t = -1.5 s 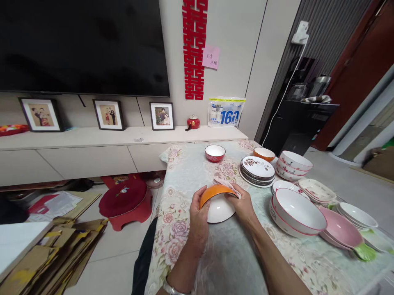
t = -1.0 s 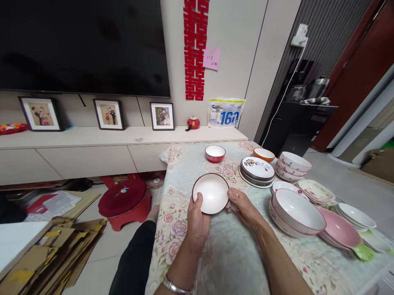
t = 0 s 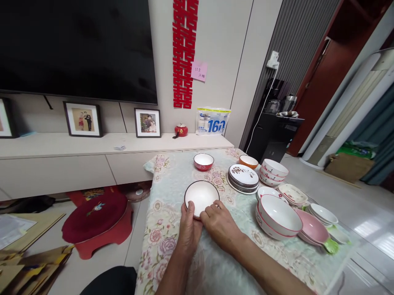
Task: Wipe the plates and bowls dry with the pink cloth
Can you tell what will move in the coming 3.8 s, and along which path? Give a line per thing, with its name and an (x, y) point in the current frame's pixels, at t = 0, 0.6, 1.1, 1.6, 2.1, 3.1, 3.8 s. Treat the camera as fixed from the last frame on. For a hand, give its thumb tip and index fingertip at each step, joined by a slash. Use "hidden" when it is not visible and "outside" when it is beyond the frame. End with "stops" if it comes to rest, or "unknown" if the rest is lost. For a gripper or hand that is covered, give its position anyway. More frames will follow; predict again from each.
orange bowl with white inside: (202, 198) (246, 153) (248, 152) (247, 156) (248, 157) stops
red floral bowl with white inside: (204, 161) (204, 161) (204, 161) (204, 161) (204, 161) (205, 161) (194, 193)
left hand: (192, 200)/(195, 195) (215, 212)/(213, 208) (213, 214)/(214, 210) (214, 215)/(214, 212) (214, 218)/(215, 212) (207, 202)/(207, 202) (192, 196)/(182, 189)
right hand: (206, 215)/(205, 221) (248, 159)/(248, 160) (247, 155)/(248, 155) (246, 158)/(247, 159) unknown

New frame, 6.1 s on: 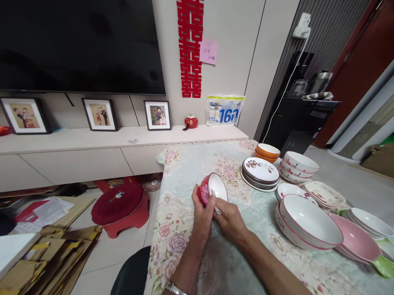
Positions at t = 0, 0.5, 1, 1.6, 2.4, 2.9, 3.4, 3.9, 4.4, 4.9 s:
pink cloth: (216, 203) (213, 193) (212, 194) (213, 193) (217, 189) (217, 189) (216, 206) (219, 203) (224, 208) (223, 208)
right hand: (212, 209)/(208, 210) (216, 210)/(209, 212) (215, 217)/(203, 213) (215, 218)/(205, 212) (218, 212)/(210, 212) (218, 215)/(207, 211) (213, 218)/(204, 212) (213, 213)/(209, 211) (213, 209)/(210, 208) (214, 208)/(212, 211)

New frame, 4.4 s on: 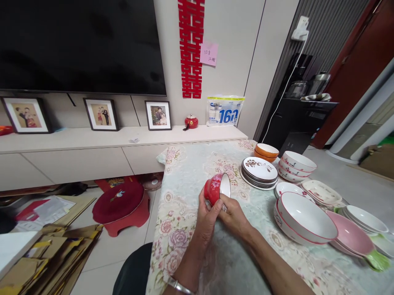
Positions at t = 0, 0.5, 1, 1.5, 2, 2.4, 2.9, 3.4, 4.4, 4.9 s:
red floral bowl with white inside: (217, 188) (217, 189) (217, 189) (211, 189) (218, 196) (222, 206) (216, 209) (225, 207) (226, 217) (222, 205)
pink cloth: (224, 206) (223, 206) (218, 192) (215, 189) (231, 182) (228, 184) (216, 198) (232, 191) (219, 193) (219, 194)
left hand: (218, 198)/(207, 184) (217, 198)/(206, 185) (216, 196)/(205, 185) (211, 193)/(203, 188) (206, 193)/(205, 188) (215, 206)/(210, 187) (230, 212)/(227, 196) (224, 218)/(214, 188) (217, 204)/(208, 187) (214, 200)/(204, 187)
right hand: (213, 206)/(210, 205) (214, 205)/(212, 209) (215, 209)/(211, 210) (228, 204)/(213, 199) (235, 184)/(231, 182) (235, 183)/(228, 185) (222, 203)/(216, 199) (235, 188)/(230, 189) (228, 197)/(222, 192) (226, 197)/(223, 190)

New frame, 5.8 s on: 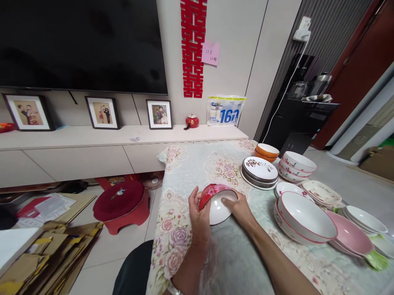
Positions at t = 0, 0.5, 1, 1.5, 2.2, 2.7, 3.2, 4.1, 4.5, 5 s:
red floral bowl with white inside: (218, 203) (222, 201) (217, 202) (222, 203) (216, 199) (220, 205) (209, 204) (223, 206) (221, 201) (222, 195)
pink cloth: (223, 188) (226, 182) (226, 183) (226, 183) (226, 181) (225, 180) (208, 198) (243, 207) (233, 185) (224, 201)
left hand: (208, 196)/(197, 187) (222, 205)/(208, 184) (207, 195)/(198, 187) (220, 203)/(207, 184) (208, 195)/(202, 187) (212, 198)/(201, 186) (223, 204)/(218, 197) (212, 197)/(207, 189) (211, 193)/(208, 187) (216, 197)/(210, 188)
right hand: (221, 199)/(219, 194) (238, 197)/(227, 185) (221, 199)/(219, 192) (236, 196)/(227, 186) (221, 202)/(219, 192) (226, 197)/(225, 187) (217, 206)/(209, 201) (230, 191)/(229, 188) (236, 190)/(236, 184) (221, 202)/(215, 197)

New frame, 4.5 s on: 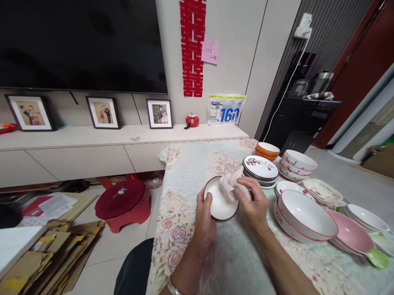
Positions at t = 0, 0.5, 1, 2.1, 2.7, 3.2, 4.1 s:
red floral bowl with white inside: (220, 199) (222, 194) (217, 192) (214, 188) stops
pink cloth: (233, 184) (224, 199) (216, 205) (214, 191) (215, 191) (216, 190) (219, 205)
left hand: (211, 191)/(208, 185) (216, 196)/(210, 186) (206, 192)/(203, 185) stops
right hand: (236, 188)/(236, 182) (221, 200)/(215, 196) (220, 213)/(205, 212) (221, 209)/(214, 210) (221, 211)/(213, 211) (221, 214)/(212, 210) (211, 210)/(211, 211)

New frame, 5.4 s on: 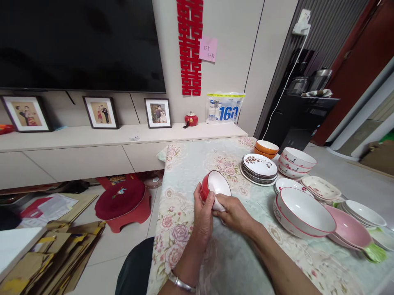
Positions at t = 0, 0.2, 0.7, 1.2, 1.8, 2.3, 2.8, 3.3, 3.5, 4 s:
red floral bowl with white inside: (216, 188) (215, 189) (214, 188) (215, 189) (213, 189) (208, 191) (226, 206) (229, 212) (221, 202) (221, 202)
pink cloth: (218, 204) (215, 193) (215, 191) (214, 198) (210, 195) (236, 185) (242, 190) (231, 184) (231, 185) (229, 188)
left hand: (211, 190)/(202, 182) (208, 190)/(201, 182) (208, 190)/(202, 182) (208, 190)/(202, 182) (204, 189)/(200, 182) (197, 190)/(193, 183) (214, 194)/(215, 187) (220, 197)/(221, 190) (210, 192)/(210, 187) (217, 199)/(212, 184)
right hand: (214, 211)/(213, 211) (219, 210)/(214, 211) (219, 211)/(213, 210) (214, 213)/(210, 212) (213, 215)/(205, 212) (239, 183)/(237, 179) (240, 178)/(229, 186) (237, 181)/(230, 186) (229, 187)/(225, 185) (236, 197)/(225, 182)

